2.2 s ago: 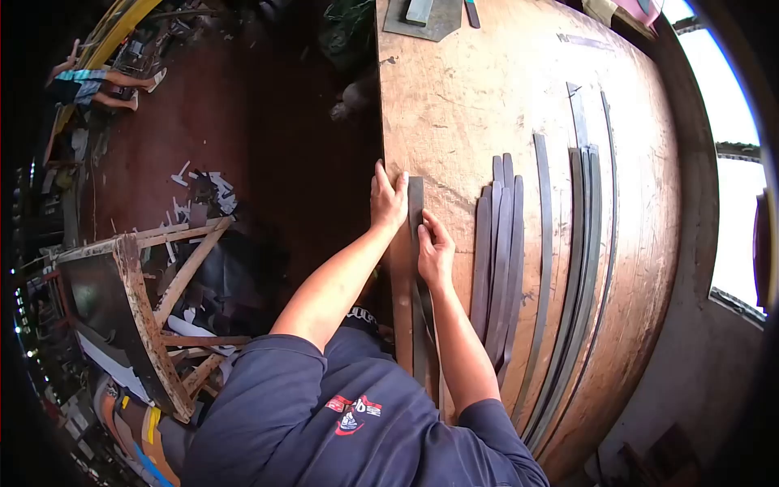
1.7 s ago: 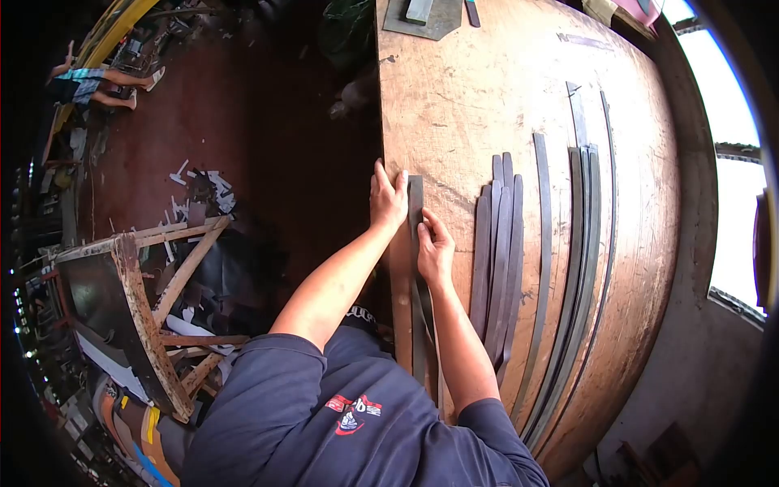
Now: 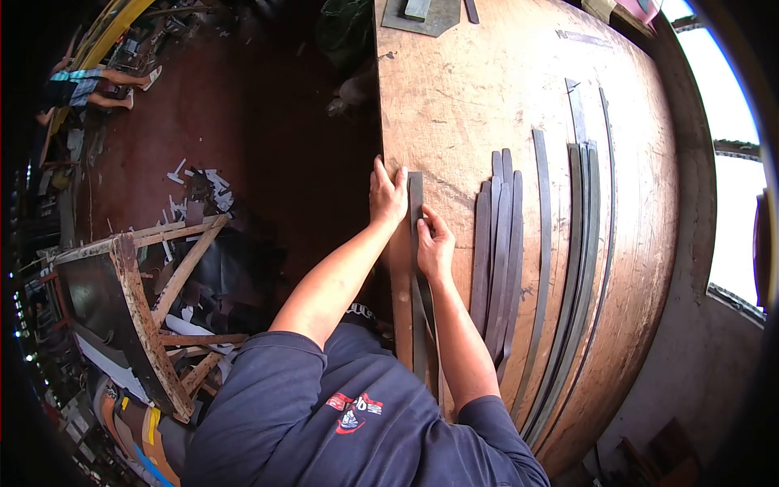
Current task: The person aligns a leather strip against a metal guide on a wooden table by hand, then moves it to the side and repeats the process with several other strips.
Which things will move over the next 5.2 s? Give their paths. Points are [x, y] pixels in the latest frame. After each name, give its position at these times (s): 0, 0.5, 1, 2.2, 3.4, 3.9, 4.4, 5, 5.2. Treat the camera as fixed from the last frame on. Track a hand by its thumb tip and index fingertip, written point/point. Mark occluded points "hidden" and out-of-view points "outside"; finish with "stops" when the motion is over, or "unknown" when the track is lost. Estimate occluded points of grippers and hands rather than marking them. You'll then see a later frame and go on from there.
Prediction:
long dark green leather strip: [416, 262] [416, 263] [415, 263] [416, 263] [416, 285] [416, 287] [415, 286] [418, 289] [420, 291]
left hand: [404, 168]/[377, 156] [405, 168]/[377, 156] [403, 168]/[377, 156] [410, 169]/[376, 156] [420, 176]/[377, 155] [421, 176]/[377, 155] [421, 175]/[376, 155] [424, 202]/[373, 160] [425, 201]/[375, 159]
right hand: [419, 222]/[421, 208] [419, 221]/[421, 208] [420, 221]/[422, 207] [420, 219]/[422, 207] [420, 236]/[423, 225] [419, 236]/[422, 225] [419, 235]/[422, 224] [420, 240]/[429, 224] [419, 261]/[433, 238]

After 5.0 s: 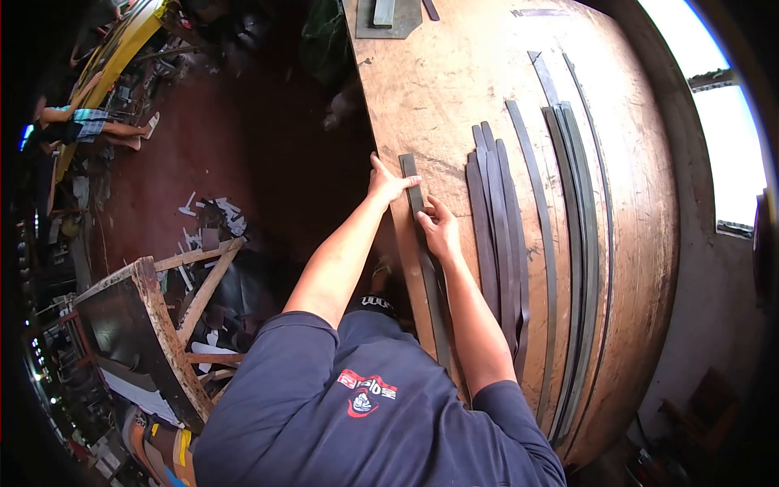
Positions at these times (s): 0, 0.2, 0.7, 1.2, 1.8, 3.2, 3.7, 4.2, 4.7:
long dark green leather strip: [427, 262] [429, 263] [428, 269] [430, 266] [431, 273] [433, 274] [432, 272] [437, 289] [432, 286]
right hand: [421, 214]/[427, 199] [422, 233]/[432, 211] [424, 237]/[425, 219] [422, 238]/[413, 216] [424, 235]/[421, 220] [425, 233]/[422, 218] [424, 231]/[421, 218] [427, 258]/[437, 232] [427, 267]/[427, 248]

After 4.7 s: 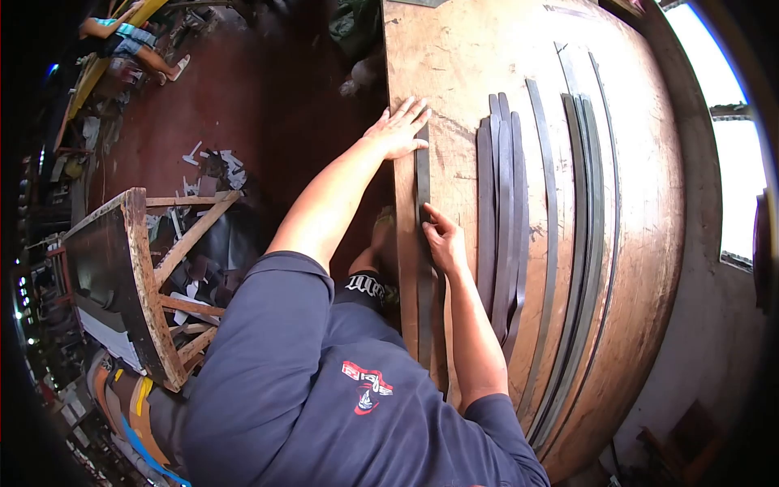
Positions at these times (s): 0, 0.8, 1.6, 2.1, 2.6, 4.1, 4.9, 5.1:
long dark green leather strip: [425, 247] [426, 254] [426, 255] [427, 251] [429, 259] [428, 268] stops
right hand: [423, 226]/[426, 206] [424, 223]/[427, 207] [424, 222]/[427, 207] [425, 222]/[427, 207] [424, 229]/[435, 204] [425, 247]/[427, 231] stops

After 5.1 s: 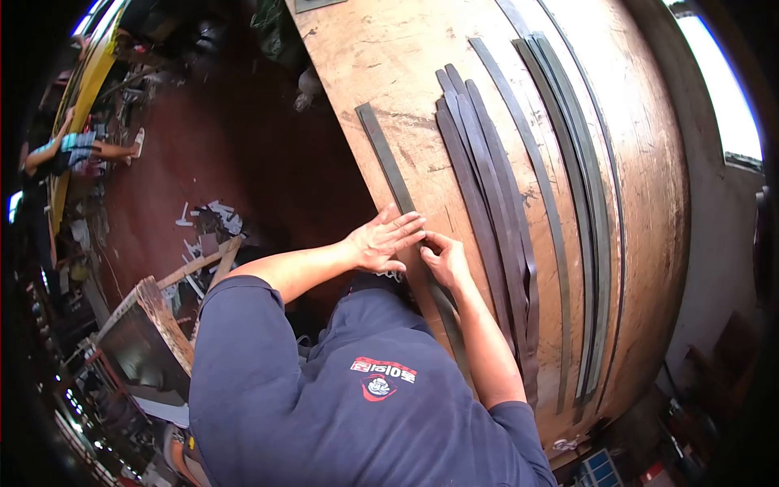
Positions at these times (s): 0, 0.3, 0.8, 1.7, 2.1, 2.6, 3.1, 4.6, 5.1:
long dark green leather strip: [428, 268] [427, 268] [438, 280] [440, 294] [440, 296] [440, 296] [433, 284] [449, 323] [449, 324]
left hand: [404, 268]/[424, 230] [378, 197]/[398, 161] [414, 189]/[387, 161] [410, 184]/[388, 159] unknown
right hand: [422, 248]/[420, 232] [424, 249]/[422, 234] [427, 260]/[435, 226] [437, 283]/[433, 266] [436, 283]/[433, 265] [436, 282]/[433, 264] [436, 282]/[434, 265] [446, 318]/[444, 299] [445, 317]/[444, 297]

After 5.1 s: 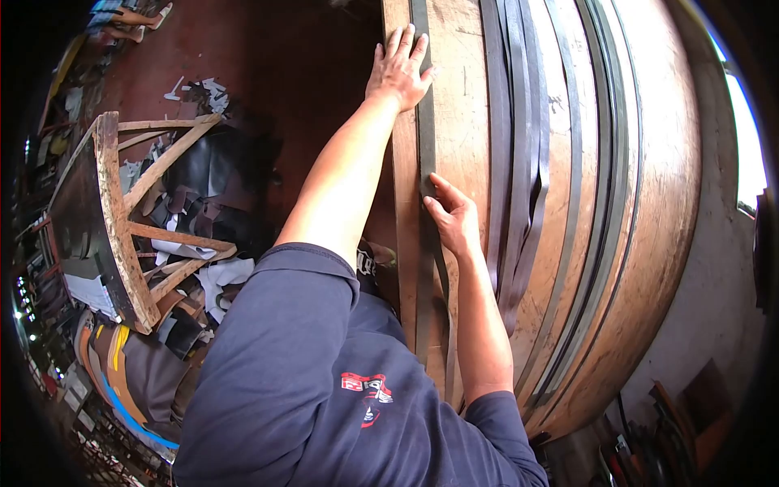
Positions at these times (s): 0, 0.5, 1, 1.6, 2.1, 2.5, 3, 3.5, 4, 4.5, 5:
long dark green leather strip: [427, 213] [427, 214] [427, 212] [427, 181] [427, 180] [430, 238] [428, 236] [428, 236] [428, 238] [428, 236] [428, 217]
right hand: [425, 200]/[432, 176] [425, 199]/[431, 176] [425, 198]/[431, 176] [427, 197]/[433, 178] [425, 198]/[431, 178] [429, 233]/[449, 196] [426, 245]/[431, 220] stops

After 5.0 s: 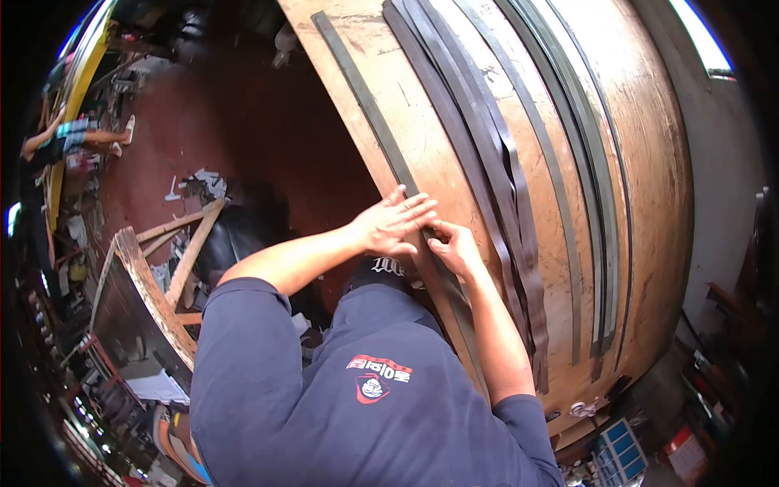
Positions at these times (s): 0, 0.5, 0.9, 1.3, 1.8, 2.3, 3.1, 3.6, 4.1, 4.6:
long dark green leather strip: [422, 219] [422, 217] [436, 250] [439, 260] [440, 260] [440, 260] [437, 256] [433, 241] [444, 269] [452, 289]
left hand: [412, 250]/[434, 211] [399, 136]/[374, 102] [413, 166]/[386, 139] [409, 163]/[387, 138] [409, 162]/[386, 136] [408, 162]/[387, 137] [410, 162]/[387, 137] [409, 242]/[430, 210] [433, 216]/[407, 189] [429, 213]/[406, 187]
right hand: [430, 240]/[428, 221] [430, 242]/[427, 222] [439, 265]/[442, 229] [447, 285]/[443, 259] [448, 281]/[443, 262] [447, 279]/[442, 261] [447, 278]/[443, 260] [450, 281]/[443, 263] [448, 288]/[451, 256] [460, 316]/[459, 292]

